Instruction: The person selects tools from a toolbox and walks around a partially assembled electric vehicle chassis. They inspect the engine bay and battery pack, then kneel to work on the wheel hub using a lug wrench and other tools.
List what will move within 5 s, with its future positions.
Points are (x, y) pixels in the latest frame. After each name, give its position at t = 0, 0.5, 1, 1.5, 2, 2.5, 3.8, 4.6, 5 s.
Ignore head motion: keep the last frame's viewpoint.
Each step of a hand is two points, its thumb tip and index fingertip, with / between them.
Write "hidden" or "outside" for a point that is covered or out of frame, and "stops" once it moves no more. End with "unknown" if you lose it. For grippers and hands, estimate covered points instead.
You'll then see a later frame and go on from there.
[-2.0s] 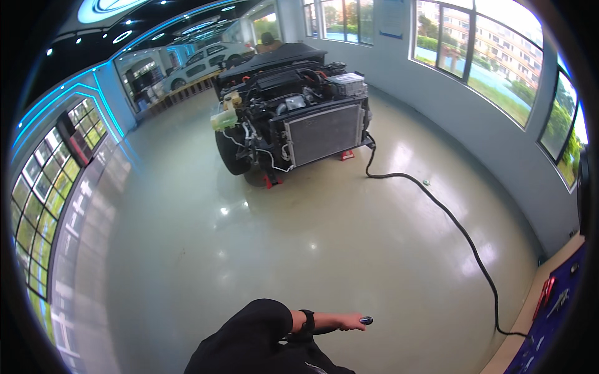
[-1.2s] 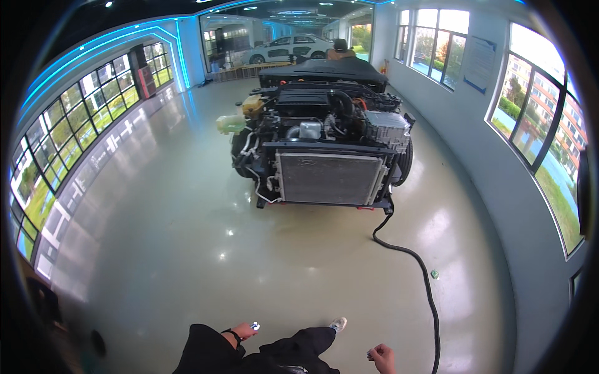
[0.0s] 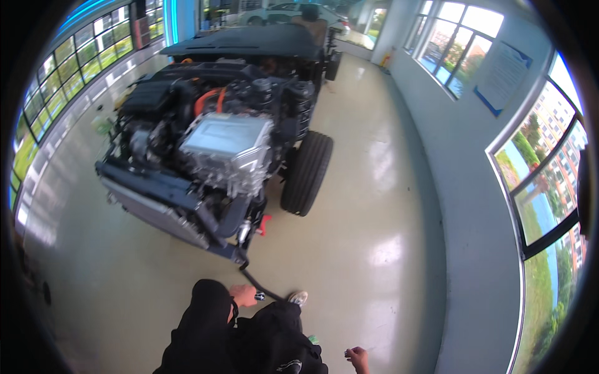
ratchet wrench with black handle: (258, 296) (331, 226) (333, 208) (371, 124) (355, 127) (358, 94) (353, 64) (359, 65) (363, 62)
left hand: (252, 303)/(249, 298) (331, 230)/(325, 229) (340, 210)/(333, 216) (377, 124)/(368, 129) (359, 127)/(356, 130) (362, 95)/(358, 97) (355, 63)/(353, 65) (361, 64)/(361, 66) (364, 61)/(364, 62)
right hand: (347, 350)/(347, 351) (389, 306)/(389, 310) (416, 196)/(417, 198) (417, 167)/(418, 170) (403, 123)/(403, 125) (400, 111)/(400, 112) (377, 66)/(376, 67) (364, 57)/(365, 59) (365, 62)/(366, 63)

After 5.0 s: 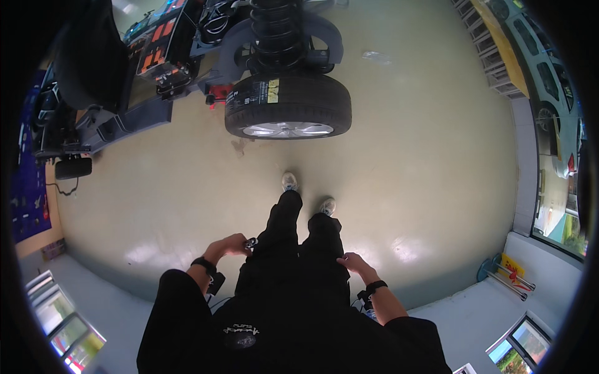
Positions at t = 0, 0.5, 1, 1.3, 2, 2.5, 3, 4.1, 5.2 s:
ratchet wrench with black handle: (250, 245) (258, 208) (269, 175) (276, 166) (281, 175) (281, 176) (284, 173) (237, 169) (134, 256)
chrome socket extension bar: hidden hidden (268, 179) (274, 170) (278, 179) (278, 181) (281, 177) hidden hidden
left hand: (250, 254)/(242, 252) (260, 216)/(254, 218) (271, 161)/(270, 164) (277, 154)/(276, 157) (286, 164)/(285, 166) (287, 165)/(285, 167) (289, 164)/(290, 164) (242, 169)/(242, 174) (134, 255)/(137, 259)
right hand: (339, 259)/(344, 261) (339, 236)/(340, 236) (295, 172)/(292, 170) (297, 167)/(294, 163) (294, 172)/(293, 167) (293, 169)/(293, 164) (294, 163)/(293, 158) (319, 192)/(322, 189) (144, 184)/(148, 184)

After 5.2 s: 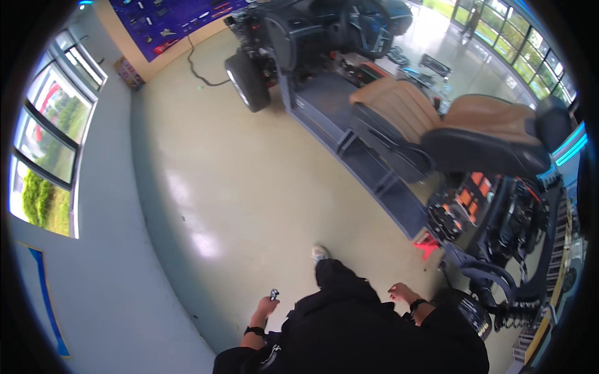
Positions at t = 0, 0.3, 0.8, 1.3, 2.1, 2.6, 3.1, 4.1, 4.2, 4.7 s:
ratchet wrench with black handle: (271, 301) (236, 307) (205, 191) (177, 144) (186, 64) (191, 57) (220, 22) outside outside outside
left hand: (277, 303)/(273, 307) (242, 300)/(242, 303) (210, 181)/(208, 187) (181, 140)/(179, 145) (187, 63)/(185, 67) (193, 57)/(192, 58) (221, 22)/(219, 24) outside outside outside
right hand: (388, 292)/(389, 295) (326, 199)/(327, 202) (288, 155)/(290, 160) (234, 85)/(235, 88) (213, 50)/(215, 51) (237, 34)/(236, 35) (247, 22)/(247, 24) outside outside outside

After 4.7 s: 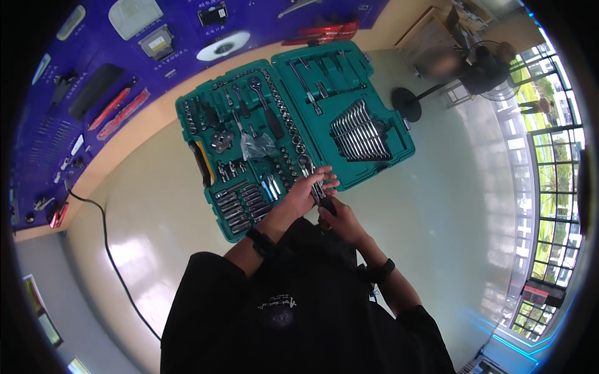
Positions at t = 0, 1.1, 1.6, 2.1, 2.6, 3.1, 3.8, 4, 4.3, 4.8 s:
ratchet wrench with black handle: (317, 189) (305, 142) (254, 166) (240, 190) (242, 177) (255, 138) (253, 102) stops
chrome socket extension bar: (315, 194) hidden (242, 105) (227, 109) (223, 102) (225, 109) stops
left hand: (324, 175)/(330, 169) (306, 135)/(305, 136) (253, 160)/(255, 162) (239, 185)/(240, 185) (239, 170)/(243, 170) (258, 134)/(262, 135) (256, 183)/(255, 174) (253, 180)/(252, 171) (257, 176)/(254, 172) (263, 172)/(263, 166)
right hand: (324, 211)/(326, 211) (328, 156)/(326, 145) (252, 121)/(257, 120) (231, 122)/(238, 117) (230, 124)/(233, 116) (269, 154)/(273, 153) (256, 104)/(255, 110) (261, 103)/(257, 110) (255, 111)/(258, 111) (259, 119)/(263, 110)

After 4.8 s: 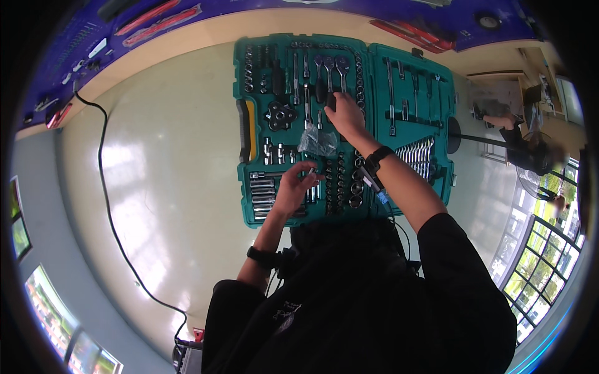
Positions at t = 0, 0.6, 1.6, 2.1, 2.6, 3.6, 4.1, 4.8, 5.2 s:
small chrome socket: (310, 171) (330, 161) (311, 43) hidden hidden hidden hidden hidden hidden
left hand: (313, 175)/(315, 166) (320, 164)/(325, 164) (273, 261)/(276, 260) (300, 285)/(303, 283) (240, 287)/(244, 285) (201, 314)/(203, 312) (146, 337)/(146, 335) (155, 355)/(156, 353) (158, 361)/(158, 359)
right hand: (328, 107)/(336, 98) (334, 166)/(337, 159) (312, 47)/(313, 39) (341, 53)/(339, 48) (172, 325)/(161, 309) (129, 305)/(130, 302) (114, 295)/(114, 292) (125, 336)/(125, 334) (129, 342)/(129, 340)

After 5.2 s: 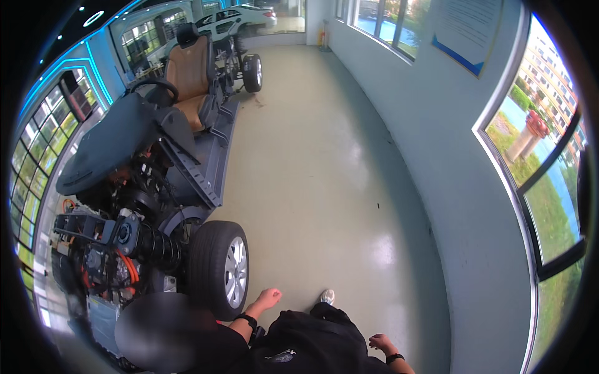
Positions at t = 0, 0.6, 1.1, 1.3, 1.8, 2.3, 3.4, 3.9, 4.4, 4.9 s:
left hand: (280, 296)/(280, 298) (299, 206)/(297, 210) (317, 134)/(315, 137) (307, 141)/(306, 144) (305, 83)/(304, 85) (309, 69)/(307, 71) (277, 58)/(277, 60) (253, 52)/(253, 52) (235, 50)/(236, 51) (219, 53)/(219, 54)
right hand: (371, 338)/(370, 341) (385, 196)/(384, 201) (380, 141)/(380, 144) (365, 111)/(366, 114) (348, 85)/(348, 88) (333, 63)/(334, 65) (292, 45)/(293, 46) (273, 44)/(274, 45) (250, 41)/(250, 42) (232, 41)/(233, 41)

